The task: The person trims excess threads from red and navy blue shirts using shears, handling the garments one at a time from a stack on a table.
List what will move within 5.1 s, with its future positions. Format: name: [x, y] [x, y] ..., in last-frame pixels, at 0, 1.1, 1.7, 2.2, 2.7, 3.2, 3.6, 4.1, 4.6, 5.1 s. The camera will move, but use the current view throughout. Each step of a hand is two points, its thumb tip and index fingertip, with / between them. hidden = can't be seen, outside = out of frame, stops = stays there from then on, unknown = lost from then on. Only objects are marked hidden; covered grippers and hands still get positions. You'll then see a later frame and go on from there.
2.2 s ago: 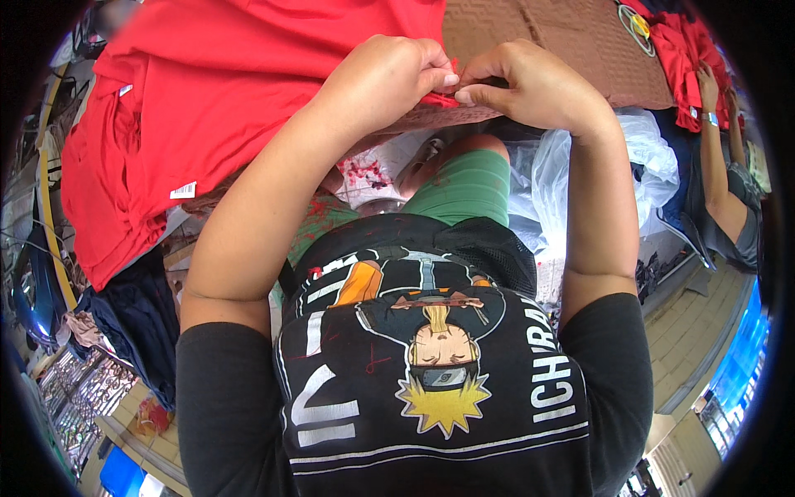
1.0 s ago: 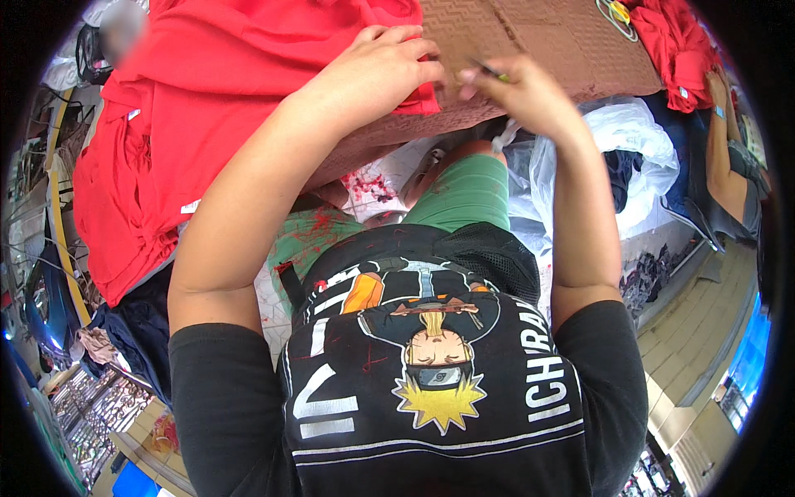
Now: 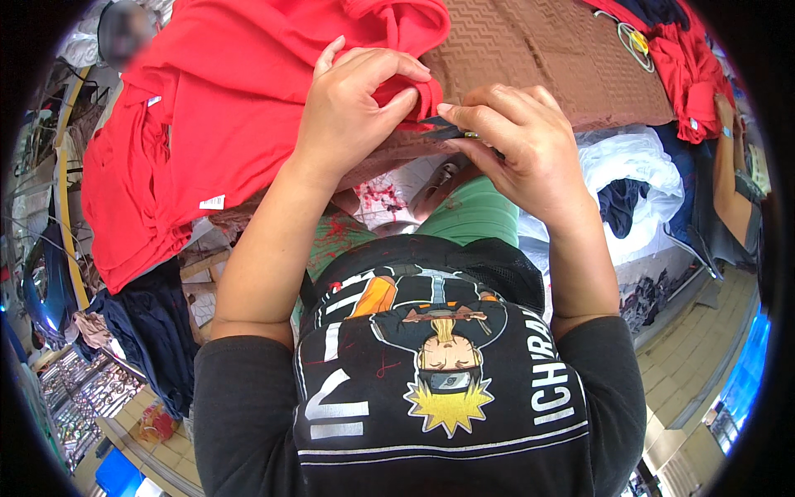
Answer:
red shirt with logo patch: [255, 87] [263, 89] [263, 89] [275, 75] [283, 75] [287, 77] [284, 80] [276, 89] [255, 92] outside
yellow-handled thread snips: [452, 129] [473, 127] [483, 98] [510, 75] [501, 86] [499, 103] [473, 116] [562, 73] [453, 66] hidden
left hand: [408, 90]/[418, 77] [424, 88]/[426, 76] [428, 87]/[428, 75] [407, 119]/[412, 118] [434, 125]/[424, 83] [435, 101]/[433, 96] [447, 101]/[441, 99] unknown
right hand: [465, 143]/[456, 115] [475, 136]/[486, 122] [478, 107]/[492, 90] [473, 71]/[464, 86] [463, 80]/[448, 106] [467, 92]/[472, 100] [477, 127]/[490, 113] [543, 70]/[557, 52] [427, 66]/[420, 37] unknown

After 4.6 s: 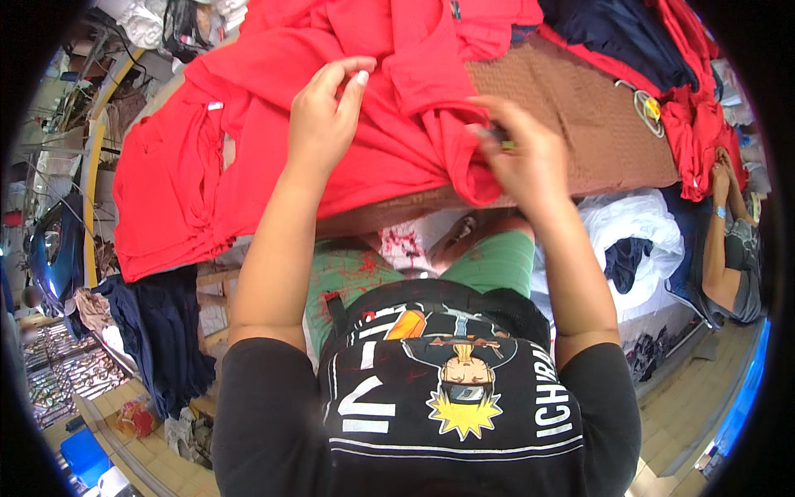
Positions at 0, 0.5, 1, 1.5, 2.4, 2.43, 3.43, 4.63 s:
red shirt with logo patch: [354, 130] [430, 65] [474, 74] [427, 62] [451, 133] [449, 130] [405, 150] [417, 120]
yellow-handled thread snips: [499, 135] [693, 111] [737, 161] [685, 92] [537, 145] [538, 143] [478, 186] [617, 104]
left hand: [365, 83]/[369, 69] [400, 32]/[419, 21] [377, 4]/outside [321, 50]/[245, 38] [444, 142]/[447, 114] [445, 140]/[449, 110] [441, 179]/[436, 175] [412, 180]/[408, 148]
right hand: [478, 132]/[477, 106] [665, 68]/[657, 54] [728, 119]/[717, 108] [666, 69]/[660, 57] [525, 145]/[529, 137] [525, 144]/[529, 136] [474, 191]/[470, 179] [610, 98]/[615, 88]

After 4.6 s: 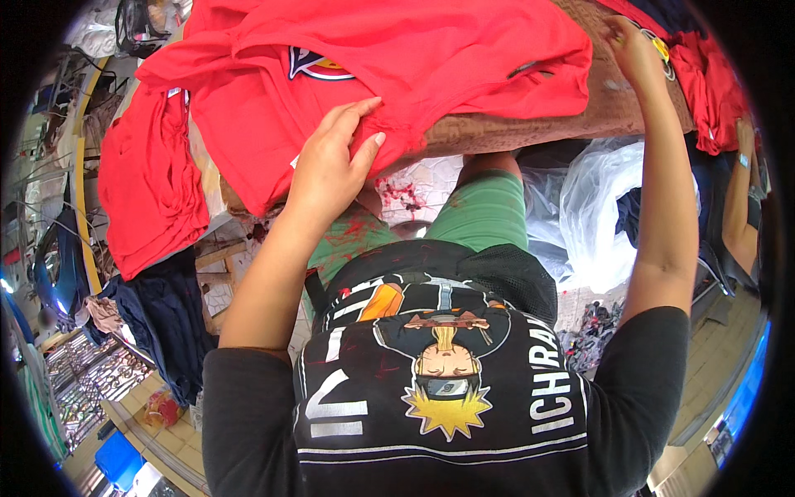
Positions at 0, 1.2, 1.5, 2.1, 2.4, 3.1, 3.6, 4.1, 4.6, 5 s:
yellow-handled thread snips: [617, 37] [458, 104] [460, 104] [428, 134] [437, 118] [451, 111] [454, 104] [461, 103] [461, 104] [504, 106]
left hand: [376, 131]/[368, 95] [390, 169]/[389, 162] [400, 126]/[397, 114] [382, 99]/[377, 99] [405, 112]/[402, 100] [426, 143]/[419, 106] [416, 110]/[412, 98] [400, 97]/[404, 93] [400, 122]/[396, 76] [410, 129]/[413, 88]
right hand: [609, 30]/[613, 20] [447, 108]/[436, 88] [448, 107]/[438, 89] [397, 141]/[413, 114] [419, 122]/[421, 106] [427, 110]/[435, 100] [427, 101]/[431, 92] [432, 106]/[433, 96] [423, 107]/[426, 88] [468, 102]/[463, 92]

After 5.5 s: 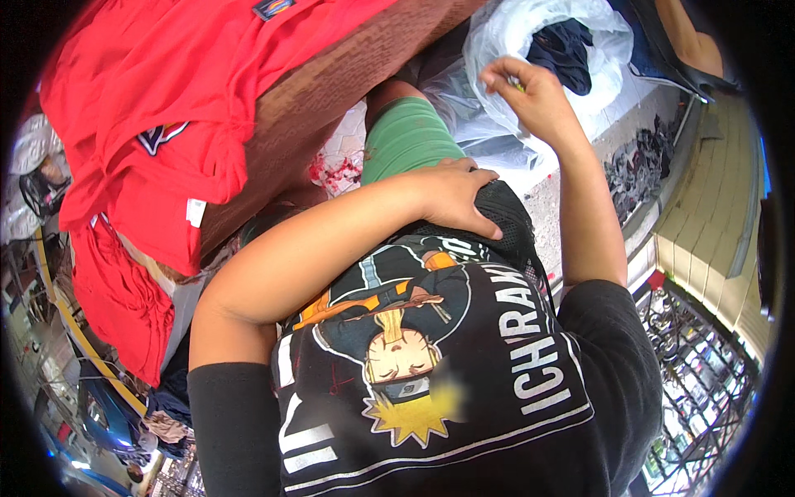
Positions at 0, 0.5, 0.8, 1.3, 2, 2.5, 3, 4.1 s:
red shirt with logo patch: [180, 87] [180, 87] [180, 87] [180, 87] [193, 110] [195, 107] [188, 108] [181, 114]
yellow-handled thread snips: [512, 82] [523, 162] [490, 83] [320, 57] [295, 56] [279, 64] [271, 55] [271, 87]
left hand: [493, 230]/[488, 173] [490, 233]/[492, 176] [499, 230]/[490, 172] [261, 174]/[240, 140] [268, 120]/[255, 95] [223, 111]/[229, 103] [235, 136]/[221, 98] [233, 130]/[220, 125]
right hand: [481, 81]/[482, 79] [510, 180]/[510, 180] [483, 110]/[489, 90] [308, 86]/[296, 72] [269, 91]/[276, 91] [249, 101]/[254, 95] [235, 93]/[234, 79] [233, 115]/[228, 100]

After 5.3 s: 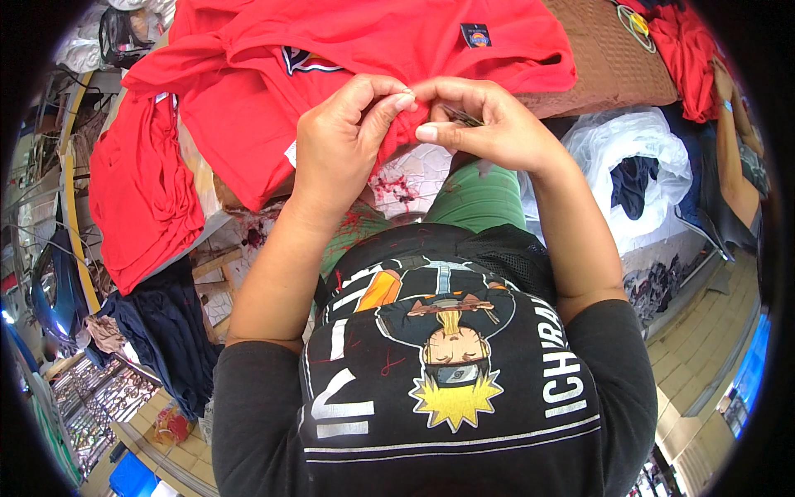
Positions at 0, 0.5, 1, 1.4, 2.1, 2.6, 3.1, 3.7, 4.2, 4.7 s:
yellow-handled thread snips: [465, 118] [485, 92] [479, 93] [479, 110] [475, 116] [461, 121] [498, 87] [492, 87] [477, 92] [472, 106]
left hand: [402, 96]/[398, 91] [335, 198]/[346, 175] [407, 130]/[420, 89] [405, 112]/[405, 103] [414, 109]/[409, 111] [416, 111]/[411, 111] [399, 151]/[391, 147] [441, 153]/[396, 106] [404, 117]/[399, 99] [404, 110]/[401, 106]
right hand: [421, 135]/[408, 109] [436, 108]/[436, 90] [426, 111]/[426, 99] [430, 122]/[432, 113] [461, 136]/[461, 100] [447, 139]/[450, 112] [441, 92]/[425, 79] [439, 89]/[417, 75] [430, 94]/[410, 81] [445, 117]/[449, 82]

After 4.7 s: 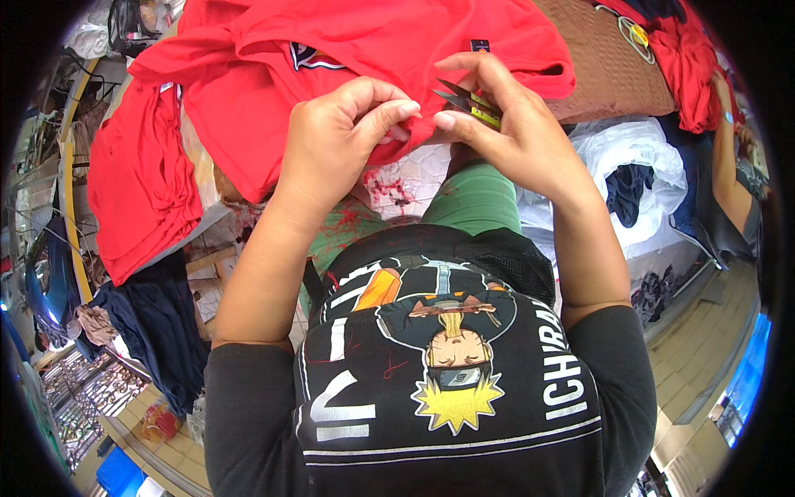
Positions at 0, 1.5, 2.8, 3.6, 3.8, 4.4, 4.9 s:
red shirt with logo patch: [360, 56] [356, 60] [357, 54] [358, 46] [357, 47] [361, 52] [363, 33]
yellow-handled thread snips: [472, 107] [451, 123] [499, 88] [507, 98] [509, 97] [513, 93] [500, 104]
left hand: [407, 108]/[404, 104] [409, 110]/[407, 106] [363, 174]/[356, 140] [375, 75]/[387, 86] [370, 73]/[383, 92] [271, 97]/[290, 79] [436, 114]/[423, 93]
right hand: [446, 116]/[451, 82] [440, 138]/[438, 117] [459, 90]/[437, 70] [469, 94]/[451, 70] [468, 90]/[454, 65] [464, 88]/[459, 59] [451, 90]/[447, 60]

